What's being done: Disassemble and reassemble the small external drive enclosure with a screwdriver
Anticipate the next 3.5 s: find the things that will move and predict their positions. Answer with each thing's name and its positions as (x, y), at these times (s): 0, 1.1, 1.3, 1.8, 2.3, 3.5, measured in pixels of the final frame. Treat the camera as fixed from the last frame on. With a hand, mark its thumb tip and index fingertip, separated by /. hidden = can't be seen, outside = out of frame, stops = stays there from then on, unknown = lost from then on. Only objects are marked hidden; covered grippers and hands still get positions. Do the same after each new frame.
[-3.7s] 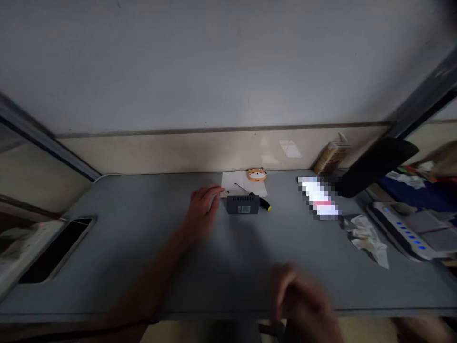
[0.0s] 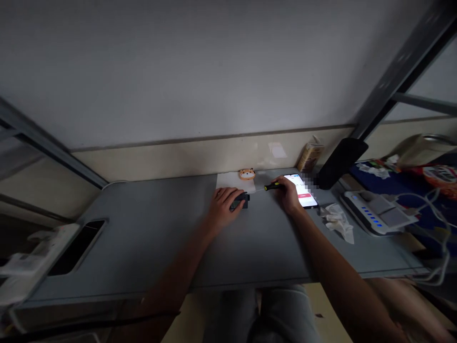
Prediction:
black and yellow screwdriver: (270, 187) (269, 182) (254, 182) (243, 190) (252, 182) (269, 177)
left hand: (241, 199)/(244, 193) (242, 199)/(245, 199) (225, 190)/(233, 186) (214, 191)/(220, 189) (226, 202)/(228, 194) (231, 218)/(238, 197)
right hand: (276, 180)/(270, 185) (275, 176)/(269, 182) (261, 182)/(258, 181) (250, 194)/(246, 190) (259, 182)/(256, 182) (277, 171)/(273, 176)

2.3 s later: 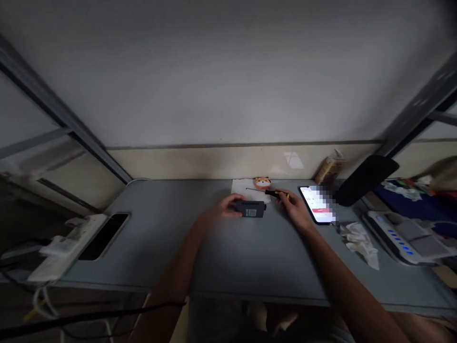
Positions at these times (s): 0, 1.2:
black and yellow screwdriver: (269, 192) (287, 189)
left hand: (242, 210)/(243, 202) (245, 226)/(254, 206)
right hand: (277, 192)/(273, 192) (296, 184)/(291, 187)

